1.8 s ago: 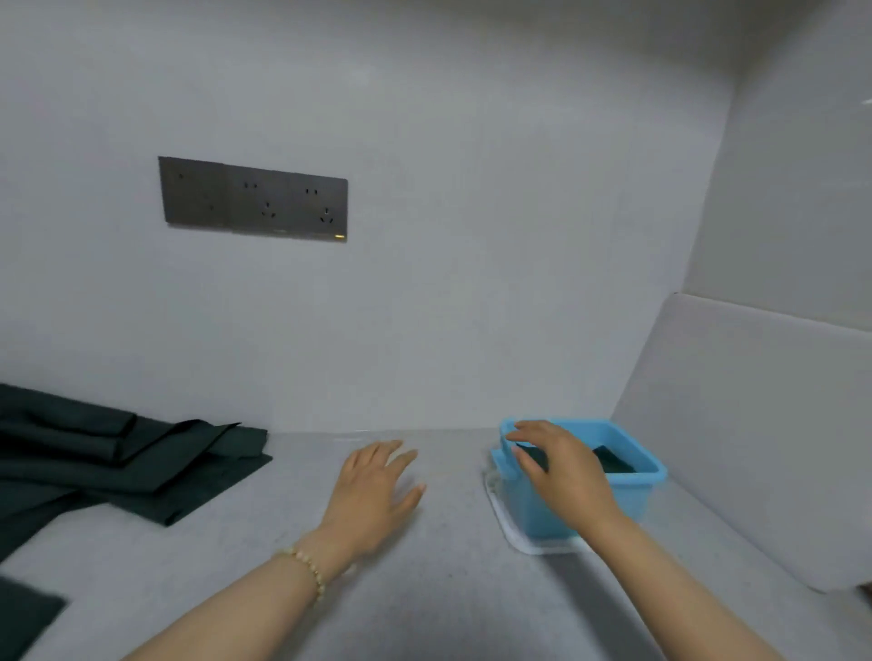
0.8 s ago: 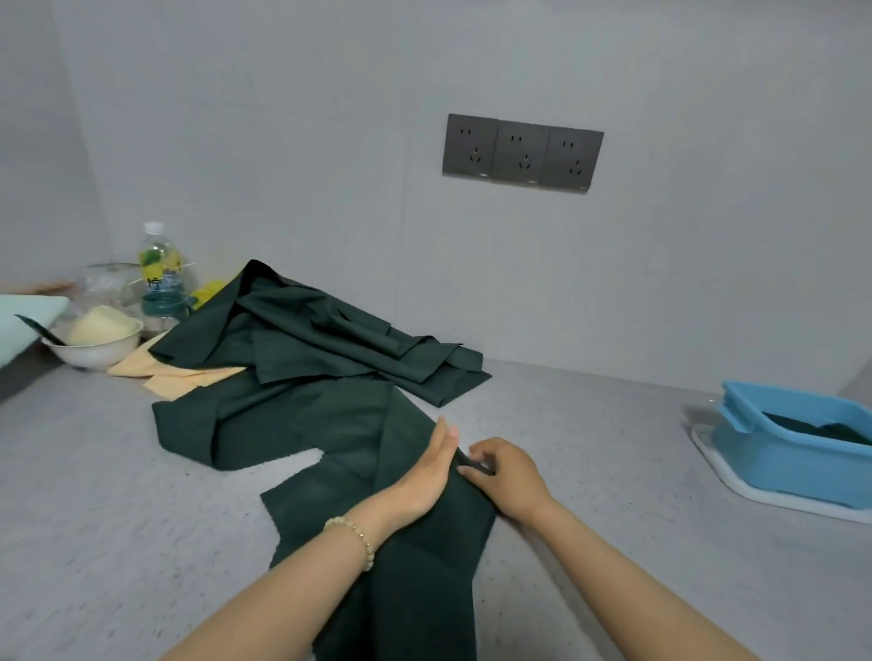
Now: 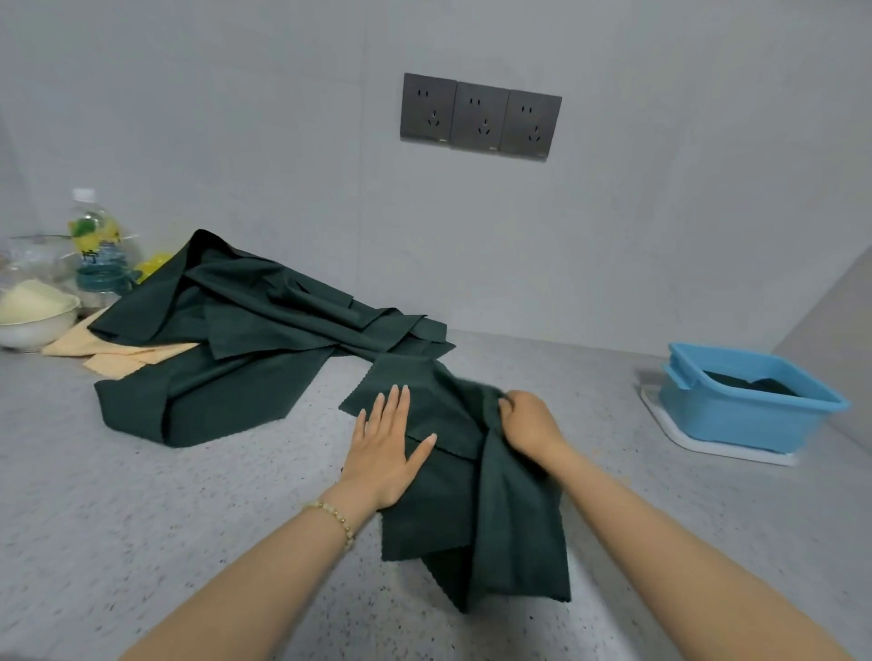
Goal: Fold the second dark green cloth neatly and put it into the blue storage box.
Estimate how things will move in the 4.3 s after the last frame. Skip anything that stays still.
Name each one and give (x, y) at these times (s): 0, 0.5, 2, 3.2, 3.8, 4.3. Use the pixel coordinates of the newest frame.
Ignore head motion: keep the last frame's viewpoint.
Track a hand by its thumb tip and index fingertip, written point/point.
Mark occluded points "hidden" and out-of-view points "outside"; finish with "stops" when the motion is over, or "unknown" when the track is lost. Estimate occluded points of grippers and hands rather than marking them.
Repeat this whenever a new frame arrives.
dark green cloth: (463, 477) (479, 475) (460, 410) (483, 457) (483, 450) (491, 442)
left hand: (432, 432)/(400, 384) (445, 430)/(403, 385) (493, 413)/(473, 383) (411, 471)/(407, 432) (445, 541)/(496, 514) (429, 530)/(397, 541)
right hand: (506, 399)/(502, 420) (533, 383)/(538, 407) (513, 401)/(525, 372) (623, 518)/(620, 479) (597, 573)/(541, 524) (676, 583)/(662, 611)

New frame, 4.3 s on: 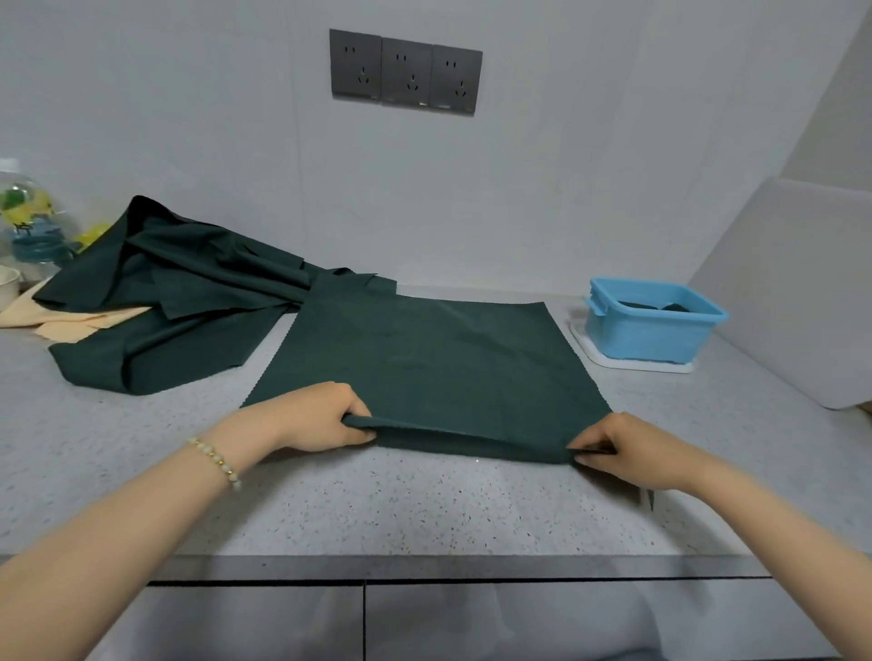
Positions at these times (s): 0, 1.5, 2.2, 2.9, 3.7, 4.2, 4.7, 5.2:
dark green cloth: (436, 375) (425, 389) (419, 389) (423, 390) (408, 392) (416, 392) (421, 391) (426, 397)
left hand: (374, 434)/(345, 443) (360, 371)/(351, 368) (403, 405)/(392, 372) (410, 407)/(394, 373) (329, 391)/(319, 364) (379, 390)/(371, 365) (377, 393)/(374, 365) (376, 328)/(371, 307)
right hand: (574, 455)/(561, 473) (504, 378)/(510, 379) (434, 404)/(438, 375) (551, 399)/(559, 380) (440, 408)/(441, 381) (459, 379)/(465, 379) (466, 372)/(465, 365) (484, 324)/(488, 312)

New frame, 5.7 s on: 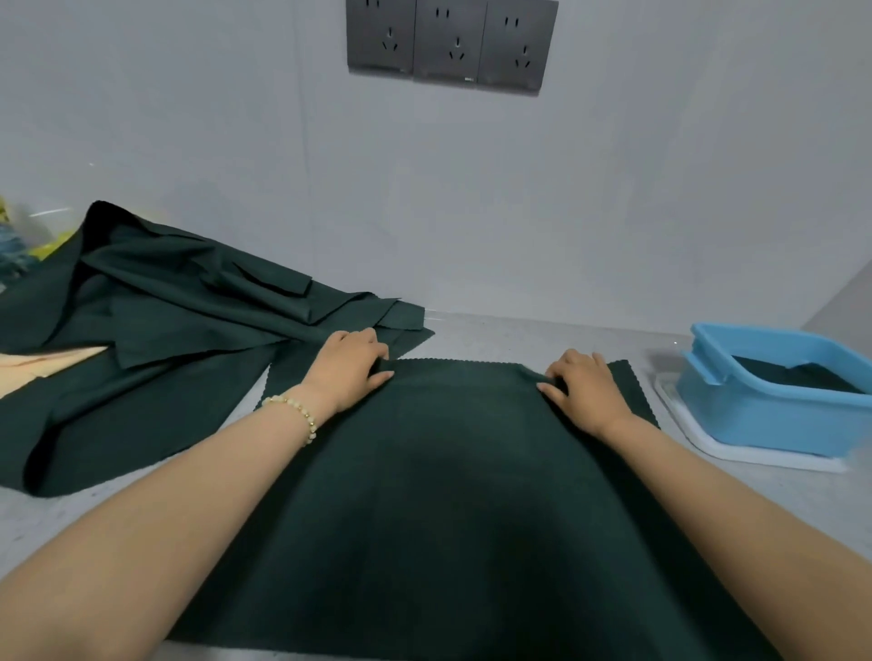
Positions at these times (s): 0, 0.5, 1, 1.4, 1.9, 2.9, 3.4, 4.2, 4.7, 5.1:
dark green cloth: (463, 477) (481, 544) (474, 583) (464, 592) (460, 565) (462, 563) (477, 539) (485, 551) (434, 537) (494, 547)
left hand: (397, 364)/(387, 355) (355, 478)/(368, 461) (368, 630)/(403, 566) outside/(415, 634) (452, 478)/(459, 440) (460, 521)/(466, 464) (470, 500)/(468, 451) (387, 454)/(389, 442) (372, 468)/(368, 464) (435, 535)/(431, 491)
right hand: (538, 382)/(548, 386) (628, 493)/(627, 486) outside/(629, 656) outside/(497, 624) (484, 500)/(484, 453) (654, 539)/(677, 490) (494, 499)/(503, 452) (396, 649)/(392, 540) (436, 628)/(410, 600) (590, 545)/(555, 520)

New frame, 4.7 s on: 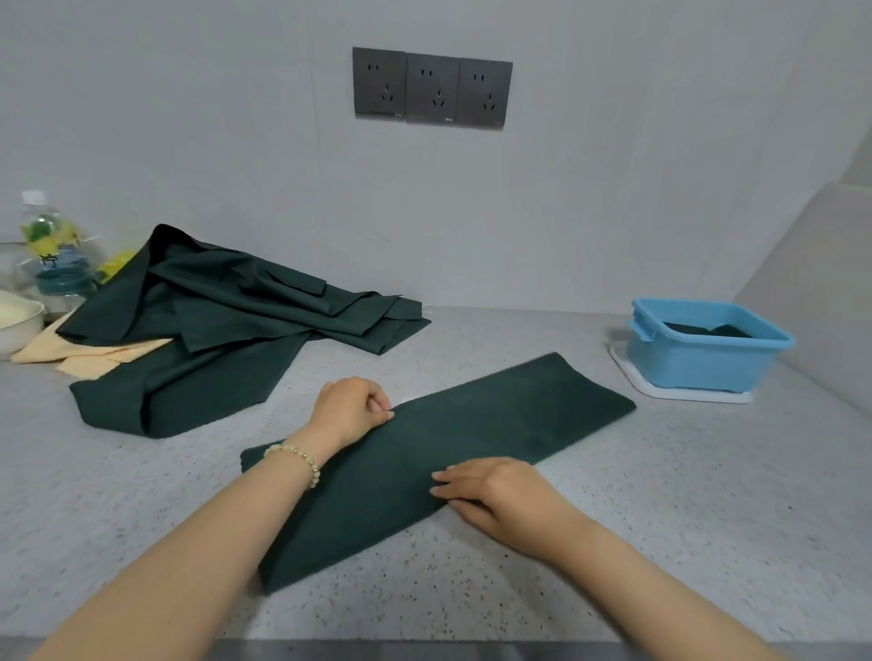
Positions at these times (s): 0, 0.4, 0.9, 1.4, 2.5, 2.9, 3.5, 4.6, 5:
dark green cloth: (443, 450) (486, 457) (492, 459) (489, 414) (482, 387) (481, 390) (475, 422) (473, 466) (468, 411)
left hand: (393, 411)/(389, 409) (444, 447)/(438, 420) (431, 489)/(451, 463) (432, 439)/(426, 460) (472, 394)/(468, 369) (471, 412)/(458, 379) (469, 513)/(469, 432) (412, 512)/(456, 463) (429, 402)/(402, 431)
right hand: (449, 496)/(429, 486) (555, 451)/(530, 438) (568, 504)/(538, 477) (555, 457)/(551, 466) (503, 401)/(499, 378) (496, 414)/(506, 384) (524, 513)/(523, 431) (530, 526)/(503, 469) (502, 413)/(521, 438)

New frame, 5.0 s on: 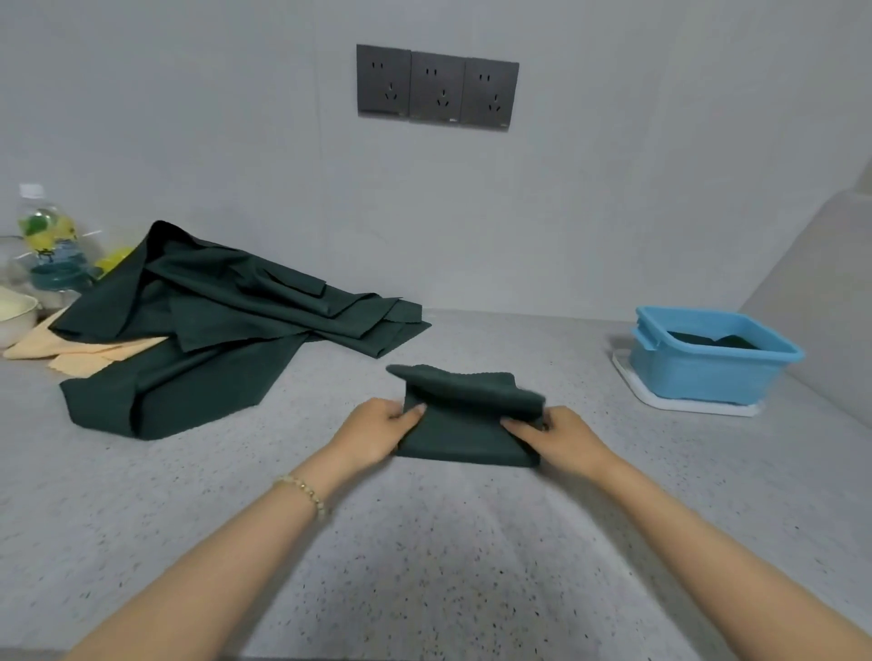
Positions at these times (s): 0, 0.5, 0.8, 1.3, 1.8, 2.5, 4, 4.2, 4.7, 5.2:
dark green cloth: (466, 418) (460, 412) (460, 414) (451, 413) (463, 419) (470, 441) (450, 403) (459, 402) (461, 403) (470, 403)
left hand: (426, 408)/(398, 437) (417, 412)/(403, 436) (417, 416)/(400, 441) (423, 375)/(416, 351) (443, 401)/(433, 370) (461, 480)/(461, 439) (424, 412)/(402, 423) (425, 411)/(395, 409) (432, 400)/(429, 371) (432, 401)/(430, 375)
right hand: (501, 422)/(520, 447) (517, 411)/(526, 426) (518, 413)/(525, 425) (475, 382)/(472, 364) (485, 398)/(497, 374) (498, 488)/(488, 441) (456, 385)/(461, 355) (438, 396)/(438, 374) (442, 398)/(439, 374) (508, 399)/(508, 378)

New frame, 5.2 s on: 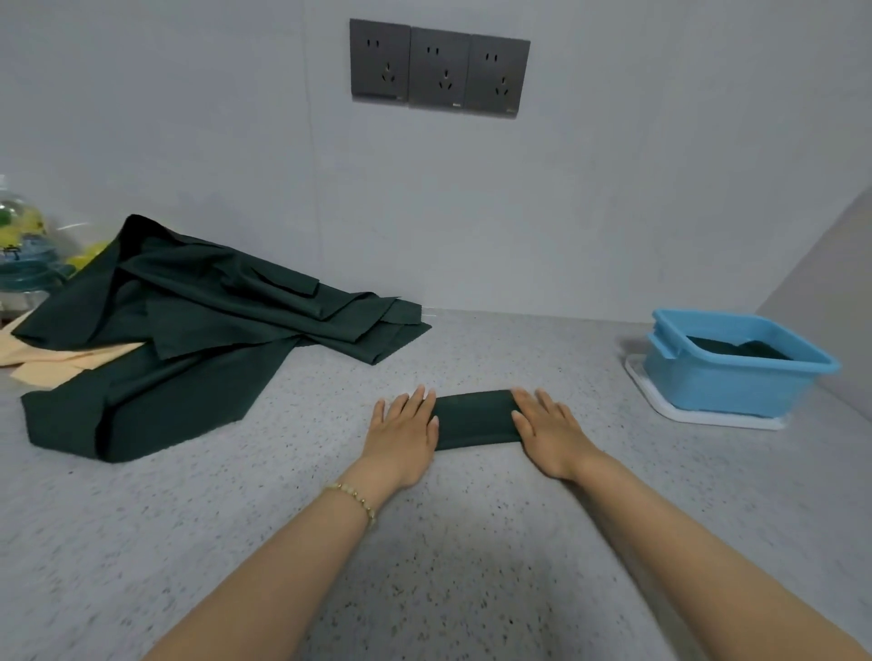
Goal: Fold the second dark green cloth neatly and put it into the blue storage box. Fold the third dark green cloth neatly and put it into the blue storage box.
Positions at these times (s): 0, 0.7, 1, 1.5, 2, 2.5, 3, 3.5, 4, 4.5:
dark green cloth: (474, 418) (504, 435) (503, 406) (641, 321) (743, 328) (728, 353) (725, 340) (725, 340) hidden hidden
dark green cloth: (150, 405) (150, 405) (150, 405) (150, 405) (150, 405) (150, 405) (150, 405) (150, 405) (150, 405) (259, 447)
left hand: (433, 416)/(430, 385) (483, 429)/(467, 416) (511, 345)/(525, 378) (579, 285)/(573, 288) (699, 313)/(691, 282) (674, 322)/(671, 314) (635, 318)/(613, 285) (322, 371)/(301, 339) (257, 376)/(260, 349) (365, 346)/(363, 376)
right hand: (515, 412)/(515, 388) (500, 437)/(494, 427) (508, 407)/(491, 395) (666, 361)/(671, 354) (785, 335)/(775, 318) (763, 349)/(750, 344) (718, 307)/(720, 281) (407, 370)/(409, 338) (320, 378)/(324, 350) (384, 343)/(392, 325)

